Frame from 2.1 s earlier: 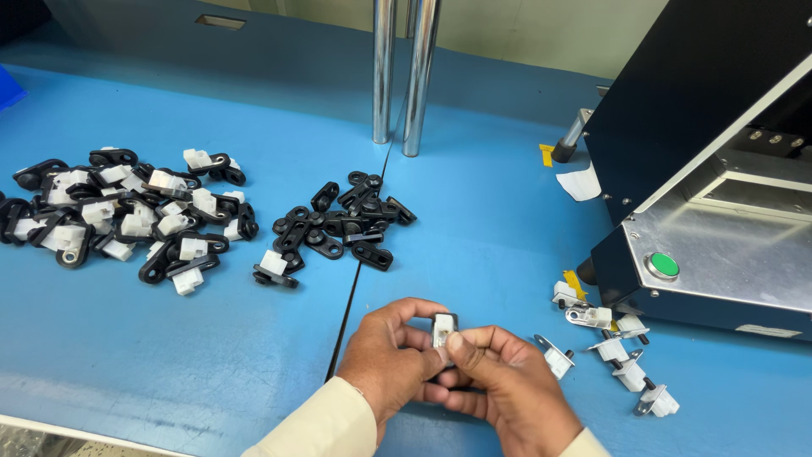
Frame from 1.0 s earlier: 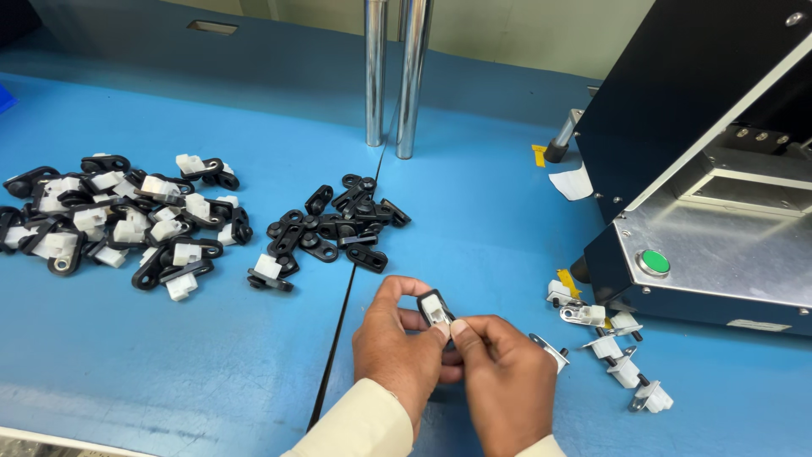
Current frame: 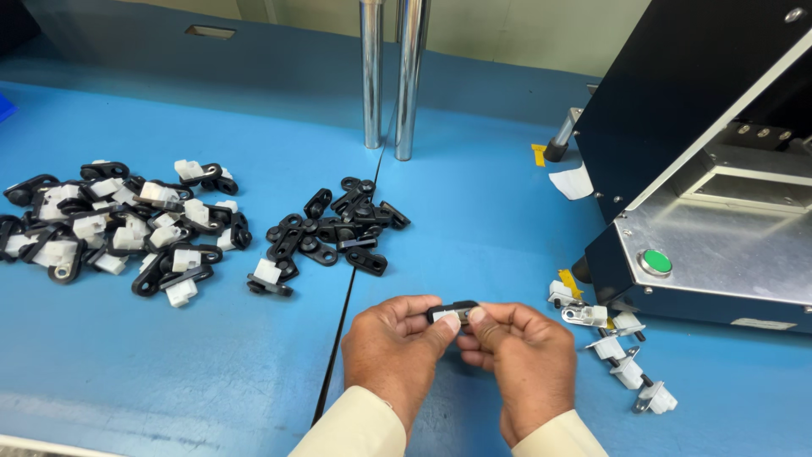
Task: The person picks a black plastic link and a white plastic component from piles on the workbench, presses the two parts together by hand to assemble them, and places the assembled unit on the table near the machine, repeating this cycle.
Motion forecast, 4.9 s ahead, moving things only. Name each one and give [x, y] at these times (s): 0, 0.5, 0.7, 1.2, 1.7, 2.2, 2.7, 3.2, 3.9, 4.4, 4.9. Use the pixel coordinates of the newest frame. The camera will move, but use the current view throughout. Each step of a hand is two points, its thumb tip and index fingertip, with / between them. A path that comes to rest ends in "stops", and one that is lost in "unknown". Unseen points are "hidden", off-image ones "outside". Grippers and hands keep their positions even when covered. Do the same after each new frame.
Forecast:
black link with white component assembled: [453, 314] [461, 315] [453, 314] [459, 319] [457, 320] [449, 320] [456, 324] [454, 326] [464, 321] [468, 320] [460, 322]
left hand: [453, 316]/[435, 307] [461, 309]/[452, 317] [453, 319]/[434, 313] [460, 320]/[446, 325] [445, 310]/[445, 328] [459, 331]/[440, 334] [453, 320]/[445, 335] [465, 332]/[446, 332] [469, 318]/[459, 340] [473, 324]/[464, 341] [460, 320]/[462, 331]
right hand: [477, 309]/[470, 312] [475, 311]/[472, 323] [473, 326]/[466, 327] [478, 319]/[475, 327] [482, 307]/[468, 328] [470, 329]/[467, 333] [479, 312]/[472, 322] [474, 312]/[469, 313] [496, 305]/[482, 308] [475, 300]/[480, 300] [472, 327]/[469, 344]

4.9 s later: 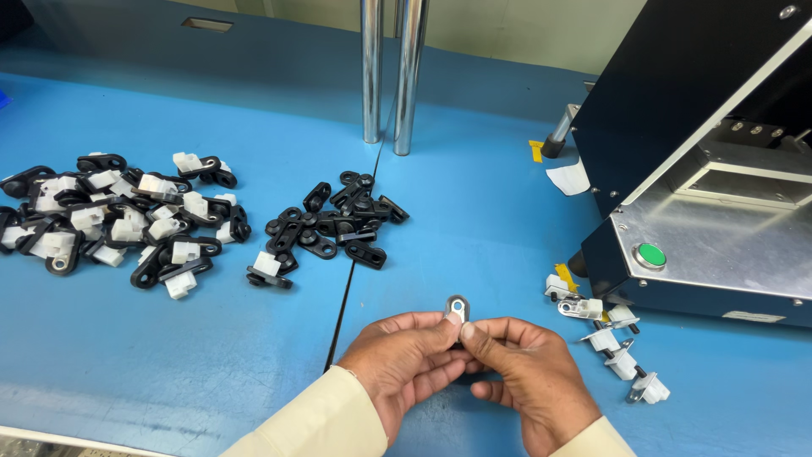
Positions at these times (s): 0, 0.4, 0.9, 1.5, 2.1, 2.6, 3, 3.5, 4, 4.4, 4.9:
black link with white component assembled: [457, 317] [441, 309] [466, 323] [384, 272] [237, 254] [238, 253] [229, 257] stops
black link with white component assembled: [268, 270] [268, 270] [268, 270] [268, 270] [268, 270] [247, 286] [212, 316] stops
black plastic link: [365, 255] [365, 255] [365, 255] [365, 255] [365, 255] [390, 273] [431, 330] [427, 338] [426, 348] [426, 351] [436, 350]
white plastic component with metal plate: [558, 352] [558, 352] [558, 352] [558, 352] [558, 352] [558, 352] [542, 350] [509, 344] [472, 346] [461, 354] [471, 349]
left hand: [456, 315]/[458, 326] [451, 312]/[438, 318] [472, 324]/[448, 313] [377, 295]/[372, 269] [255, 262]/[250, 225] [257, 256]/[251, 215] [421, 331]/[422, 326] [419, 345]/[420, 324] [422, 340]/[413, 334] [422, 339]/[415, 334] [432, 329]/[417, 339]
right hand: [468, 322]/[465, 339] [463, 334]/[453, 318] [480, 307]/[472, 297] [477, 308]/[471, 312] [440, 303]/[443, 283] [400, 280]/[401, 281] [527, 343]/[538, 333] [510, 346]/[497, 321] [474, 329]/[482, 314] [456, 366]/[471, 334] [468, 349]/[479, 333]

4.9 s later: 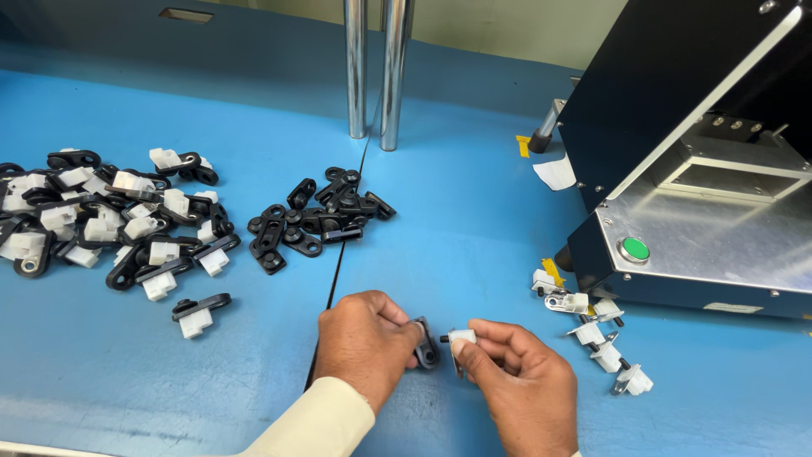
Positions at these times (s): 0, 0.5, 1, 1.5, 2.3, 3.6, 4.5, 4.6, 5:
black plastic link: [425, 345] [446, 347] [442, 345] [443, 345] [438, 338] [433, 341] [422, 342] [422, 346] [433, 335]
white plastic component with metal plate: [461, 344] [463, 336] [450, 337] [451, 336] [448, 333] [434, 333] [428, 340] [428, 343] [436, 337]
left hand: [422, 324]/[407, 335] [436, 325]/[433, 337] [422, 323]/[429, 336] [434, 351]/[440, 329] [452, 356]/[427, 330] [435, 351]/[432, 321] [434, 356]/[427, 331] [428, 365]/[425, 335] [431, 355]/[435, 297]
right hand: [458, 344]/[469, 328] [458, 337]/[474, 323] [441, 339]/[451, 320] [444, 326]/[456, 318] [449, 320]/[454, 321] [450, 323]/[449, 340] [449, 326]/[445, 351] [449, 331]/[445, 356] [454, 342]/[457, 345]

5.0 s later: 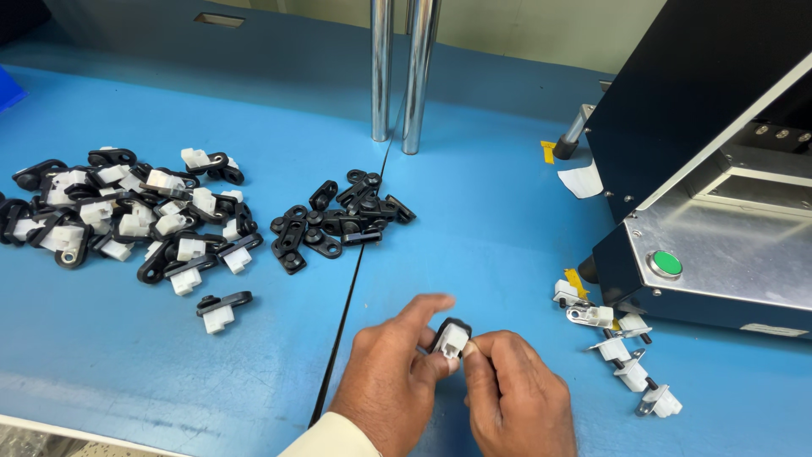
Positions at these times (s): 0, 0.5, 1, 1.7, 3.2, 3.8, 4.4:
black plastic link: [449, 340] [451, 310] [446, 336] [449, 318] [459, 328] [458, 329] [450, 332]
white plastic component with metal plate: [452, 343] [452, 306] [450, 326] [449, 312] [458, 328] [457, 327] [455, 335]
left hand: [446, 361]/[452, 302] [467, 314]/[458, 294] [460, 307]/[457, 308] [452, 285]/[451, 302] [460, 322]/[461, 327] [458, 319]/[462, 331] [458, 329]/[445, 335]
right hand: [470, 348]/[473, 352] [467, 326]/[459, 343] [457, 337]/[454, 346] [473, 325]/[465, 336] [477, 322]/[469, 328] [469, 324]/[467, 321] [469, 329]/[471, 317]

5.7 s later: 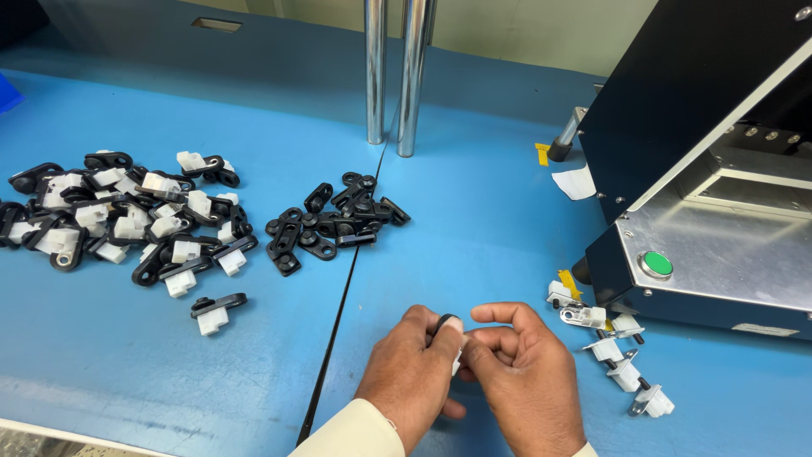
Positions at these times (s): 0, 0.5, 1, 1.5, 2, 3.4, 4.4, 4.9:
white plastic component with metal plate: [457, 352] [444, 356] [444, 349] [445, 342] [447, 342] [449, 347] [450, 348] [443, 321]
left hand: [454, 319]/[452, 340] [437, 335]/[439, 336] [455, 324]/[454, 342] [444, 331]/[458, 350] [446, 341]/[448, 356] [475, 346]/[449, 347] [468, 354]/[459, 341] [454, 313]/[450, 325]
right hand: [464, 337]/[473, 318] [462, 338]/[460, 352] [455, 337]/[457, 352] [458, 345]/[458, 359] [463, 338]/[459, 362] [478, 339]/[469, 342] [475, 346]/[464, 331] [503, 298]/[482, 310]

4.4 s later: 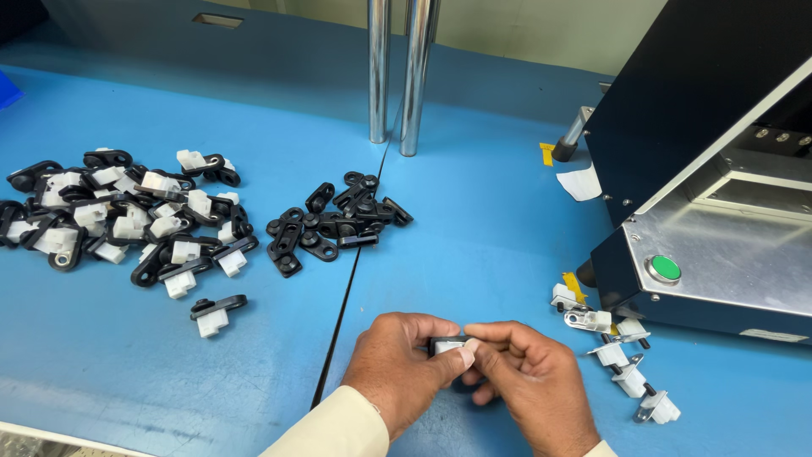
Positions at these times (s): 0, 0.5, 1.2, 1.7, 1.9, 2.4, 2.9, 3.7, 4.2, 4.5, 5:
black plastic link: [449, 343] [451, 320] [451, 315] [448, 311] [458, 318] [448, 312] [451, 324] [448, 306] [450, 306] [440, 303] [449, 305]
white plastic component with metal plate: [452, 348] [444, 321] [451, 319] [445, 313] [453, 318] [445, 314] [450, 322] [450, 310] [446, 307] [439, 305] [451, 309]
left hand: [470, 354]/[460, 341] [456, 313]/[452, 325] [467, 316]/[445, 305] [441, 308]/[439, 309] [443, 313]/[447, 322] [440, 312]/[438, 314] [452, 316]/[449, 320] [456, 313]/[443, 304] [437, 303]/[440, 309] [443, 305]/[431, 305] [442, 338]/[418, 294]
right hand: [476, 346]/[466, 331] [505, 298]/[484, 309] [483, 305]/[467, 314] [494, 295]/[468, 306] [481, 290]/[473, 314] [473, 311]/[463, 309] [468, 312]/[459, 316] [468, 297]/[464, 296] [465, 295]/[458, 316] [457, 305]/[443, 313] [471, 298]/[456, 309]

